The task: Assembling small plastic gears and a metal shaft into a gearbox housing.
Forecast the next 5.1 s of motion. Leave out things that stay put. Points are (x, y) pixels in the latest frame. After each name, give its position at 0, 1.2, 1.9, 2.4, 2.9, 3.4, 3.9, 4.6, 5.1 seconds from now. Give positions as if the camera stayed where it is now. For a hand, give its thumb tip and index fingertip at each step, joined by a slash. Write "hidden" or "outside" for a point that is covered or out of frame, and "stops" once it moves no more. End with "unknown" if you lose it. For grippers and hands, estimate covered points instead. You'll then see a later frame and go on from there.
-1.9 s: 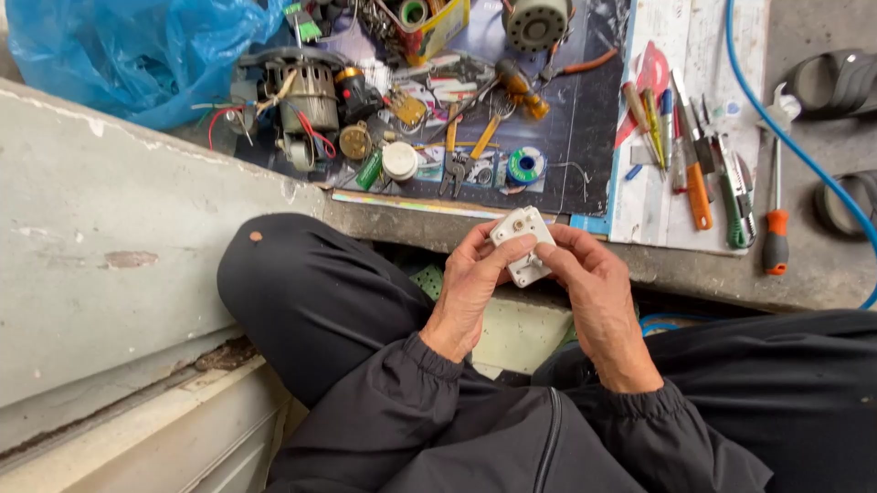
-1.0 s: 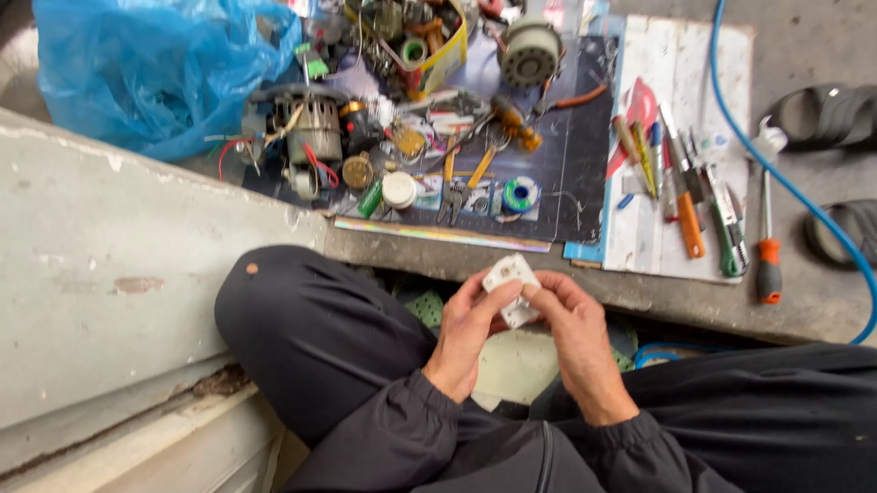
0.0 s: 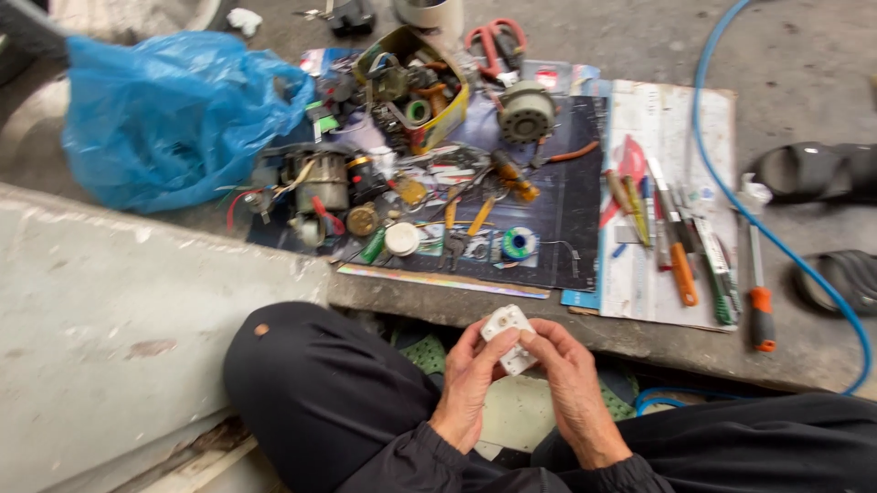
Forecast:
white gearbox housing with gears and motor: (507, 341) (506, 318) (505, 319) (510, 323) (529, 294) (727, 202) (768, 160) (762, 169) (772, 171)
white plastic gearbox cover: (511, 338) (520, 320) (518, 323) (515, 320) (544, 293) (773, 189) (818, 142) (804, 150) (819, 149)
white gear on metal shaft: hidden (531, 345) (532, 349) (527, 340) (569, 309) (850, 191) outside outside outside
left hand: (506, 339)/(507, 321) (536, 332)/(509, 296) (534, 337)/(511, 296) (519, 326)/(502, 299) (526, 305)/(526, 281) (712, 250)/(654, 139) (755, 192)/(776, 126) (750, 203)/(770, 131) (755, 203)/(770, 135)
right hand: (530, 339)/(519, 329) (528, 325)/(524, 303) (532, 330)/(526, 307) (536, 320)/(528, 306) (535, 325)/(559, 277) (807, 234)/(773, 145) outside/(823, 76) outside/(842, 78) outside/(873, 59)

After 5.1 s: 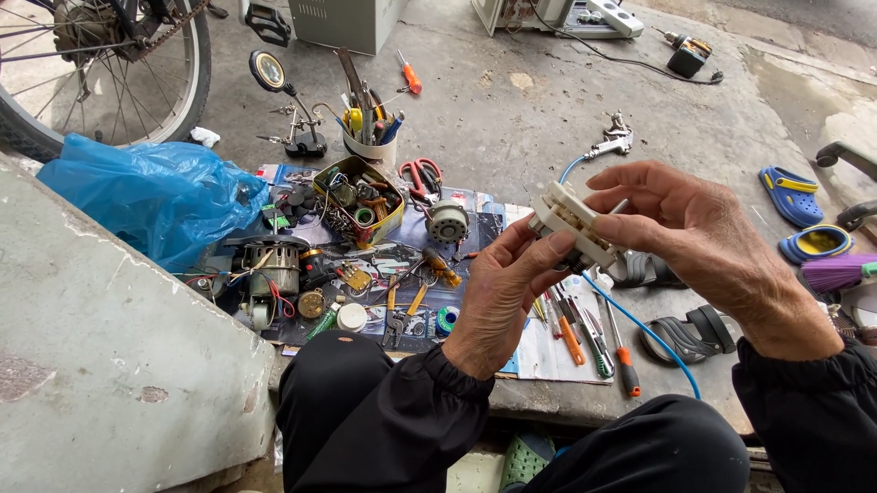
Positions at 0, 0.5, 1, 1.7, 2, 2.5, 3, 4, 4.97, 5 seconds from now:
white gearbox housing with gears and motor: (565, 234) (577, 230) (581, 227) (579, 233) (577, 234) (572, 251) (554, 272) (540, 266) (564, 273) (565, 274)
white plastic gearbox cover: (580, 223) (592, 218) (596, 213) (594, 222) (592, 225) (592, 246) (573, 270) (553, 258) (582, 268) (584, 268)
white gear on metal shaft: (617, 208) (626, 203) (631, 199) (627, 213) (625, 216) (624, 247) (602, 270) (583, 252) (611, 274) (611, 274)
left hand: (557, 246)/(565, 221) (568, 245)/(575, 212) (574, 250)/(568, 206) (576, 254)/(571, 210) (575, 256)/(573, 211) (579, 287)/(565, 220) (558, 302)/(552, 239) (538, 285)/(530, 239) (566, 322)/(555, 246) (568, 323)/(558, 246)
right hand: (605, 230)/(592, 188) (620, 221)/(601, 186) (626, 219)/(609, 186) (622, 238)/(606, 205) (617, 244)/(602, 207) (608, 264)/(590, 224) (587, 292)/(562, 249) (576, 284)/(562, 239) (603, 321)/(585, 253) (604, 322)/(586, 254)

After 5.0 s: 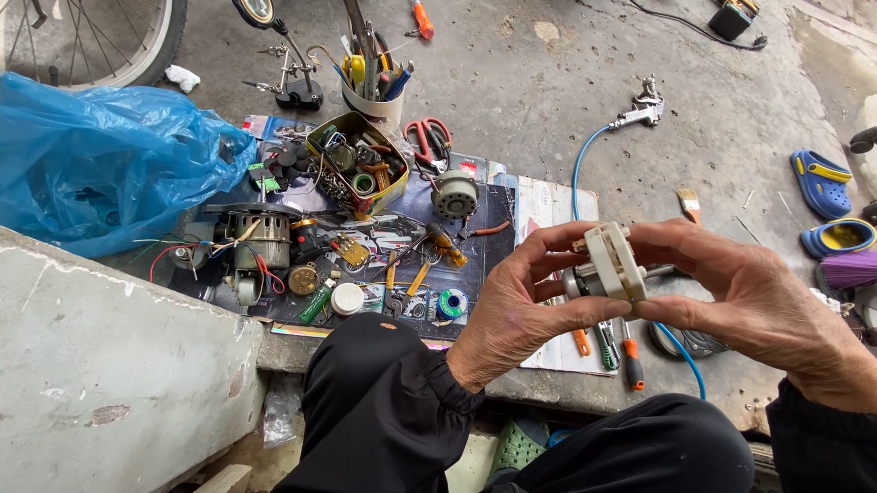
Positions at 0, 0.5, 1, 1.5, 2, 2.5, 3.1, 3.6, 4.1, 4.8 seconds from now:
white gearbox housing with gears and motor: (603, 266) (609, 272) (615, 277) (608, 280) (573, 260) (547, 296) (489, 335) (510, 338) (539, 344) (532, 367)
white plastic gearbox cover: (626, 262) (633, 266) (636, 274) (627, 278) (598, 261) (552, 289) (489, 331) (493, 337) (536, 343) (531, 366)
white gear on metal shaft: (658, 271) (654, 271) (656, 279) (649, 286) (634, 273) (572, 302) (483, 343) (470, 339) (524, 360) (537, 391)
left hand: (609, 326)/(600, 235) (612, 329)/(601, 235) (616, 333)/(607, 245) (609, 329)/(604, 246) (579, 294)/(570, 218) (557, 297)/(536, 253) (488, 333)/(488, 298) (490, 324)/(530, 303) (539, 335)/(549, 306) (540, 375)/(543, 323)
right hand: (640, 321)/(623, 242) (646, 322)/(620, 242) (648, 329)/(628, 248) (639, 334)/(620, 258) (596, 306)/(602, 235) (539, 323)/(603, 258) (575, 338)/(542, 325) (599, 349)/(578, 327) (599, 351)/(574, 355) (553, 358)/(537, 344)

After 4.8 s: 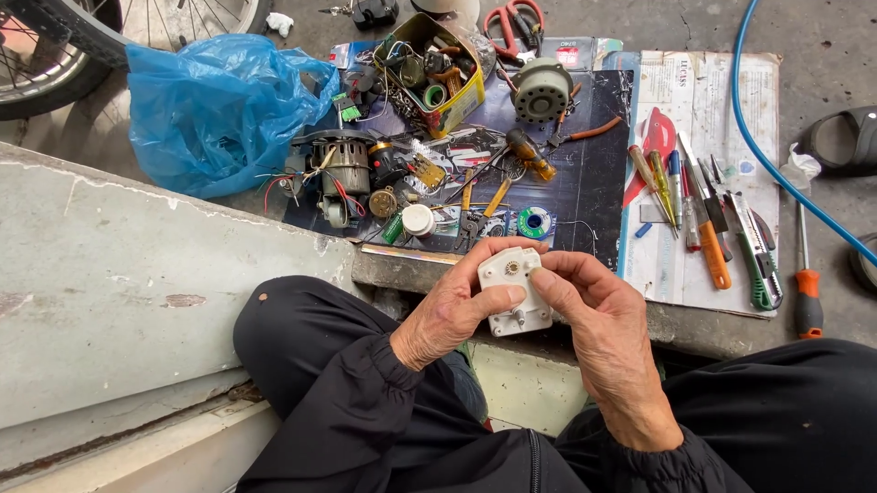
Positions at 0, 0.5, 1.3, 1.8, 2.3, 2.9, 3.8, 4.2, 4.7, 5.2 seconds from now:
white gearbox housing with gears and motor: (515, 292) (504, 258) (516, 254) (517, 245) (515, 236) (510, 267) (502, 219) (540, 150) (584, 148) (598, 140)
white plastic gearbox cover: (515, 290) (499, 251) (511, 240) (515, 233) (514, 229) (528, 266) (518, 215) (564, 144) (605, 146) (620, 139)
white gear on metal shaft: (518, 315) (494, 250) (505, 230) (512, 220) (522, 226) (553, 302) (554, 240) (602, 151) (622, 141) (641, 132)
left hand: (512, 299)/(534, 247) (485, 247)/(513, 217) (492, 232)/(509, 228) (497, 224)/(523, 220) (498, 224)/(510, 216) (529, 294)/(528, 223) (525, 236)/(513, 181) (530, 172)/(547, 93) (578, 159)/(594, 107) (595, 147)/(612, 101)
right hand: (542, 284)/(536, 268) (566, 265)/(549, 243) (501, 288)/(532, 235) (496, 285)/(544, 219) (515, 282)/(547, 222) (556, 278)/(546, 240) (524, 268)/(539, 200) (570, 176)/(563, 107) (607, 179)/(607, 120) (621, 165)/(604, 124)

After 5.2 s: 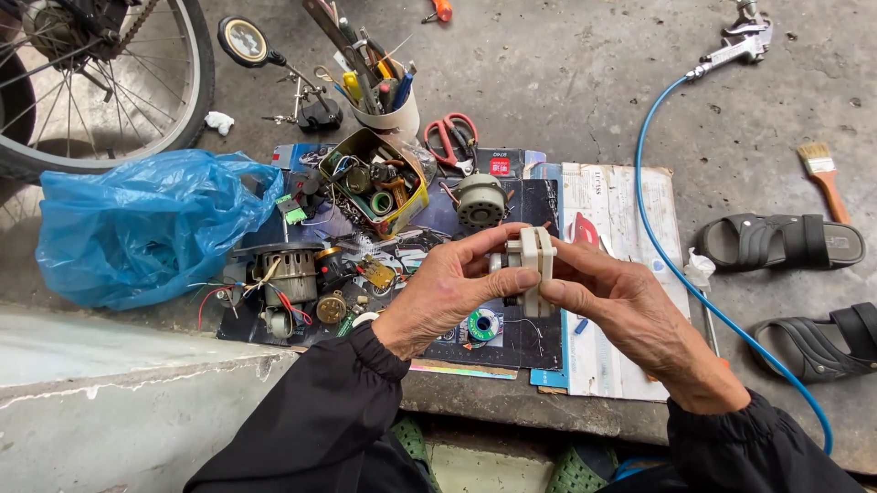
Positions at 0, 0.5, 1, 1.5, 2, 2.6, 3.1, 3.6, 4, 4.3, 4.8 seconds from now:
white gearbox housing with gears and motor: (526, 270) (531, 255) (529, 262) (530, 300) (518, 306) (491, 302) (499, 295) (491, 294) (460, 275) (447, 263) (455, 258)
white plastic gearbox cover: (545, 270) (542, 250) (539, 257) (543, 312) (513, 345) (474, 346) (497, 313) (605, 251) (548, 258) (541, 260) (535, 285)
white gear on metal shaft: (552, 285) (566, 258) (570, 256) (579, 321) (544, 401) (460, 484) outside (586, 326) (542, 284) (545, 282) hidden
left hand: (524, 285)/(534, 233) (523, 264)/(532, 220) (516, 272)/(518, 223) (508, 320)/(520, 241) (480, 344)/(505, 229) (451, 336)/(486, 221) (459, 325)/(488, 222) (451, 325)/(488, 229) (426, 304)/(462, 222) (414, 292)/(440, 205) (424, 285)/(448, 204)
right hand: (549, 295)/(529, 250) (556, 271)/(537, 237) (569, 278)/(563, 223) (570, 331)/(571, 257) (548, 361)/(579, 256) (531, 364)/(576, 252) (591, 334)/(600, 224) (685, 261)/(614, 211) (592, 266)/(563, 240) (574, 272)/(558, 236) (533, 296)/(549, 282)

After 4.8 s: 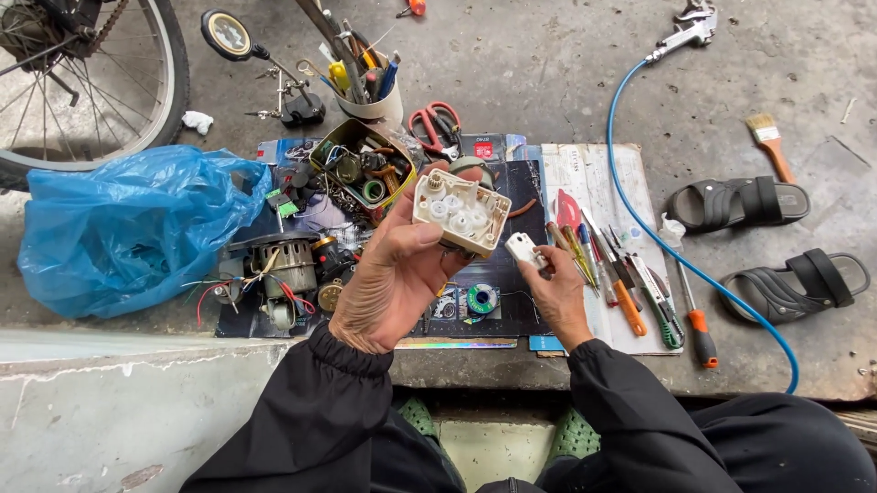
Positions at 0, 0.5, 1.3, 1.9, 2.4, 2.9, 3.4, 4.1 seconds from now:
white gearbox housing with gears and motor: (460, 212) (461, 211) (452, 208) (463, 235) (465, 244) (462, 260) (495, 358) (490, 366)
white plastic gearbox cover: (526, 252) (521, 260) (554, 256) (550, 266) stops
white gear on metal shaft: hidden hidden (508, 271) (510, 275) (512, 277) (515, 268) outside outside
left hand: (433, 238)/(449, 160) (432, 236)/(447, 161) (422, 236)/(439, 160) (430, 261)/(452, 175) (433, 269)/(454, 188) (428, 286)/(450, 204) (459, 387)/(483, 298) (458, 396)/(479, 305)
right hand: (523, 265)/(536, 251) (521, 281)/(535, 267) (558, 262)/(567, 247) (514, 265)/(531, 250) (517, 288)/(512, 264) (524, 275)/(522, 270) (597, 362)/(586, 341) (571, 387)/(565, 371)

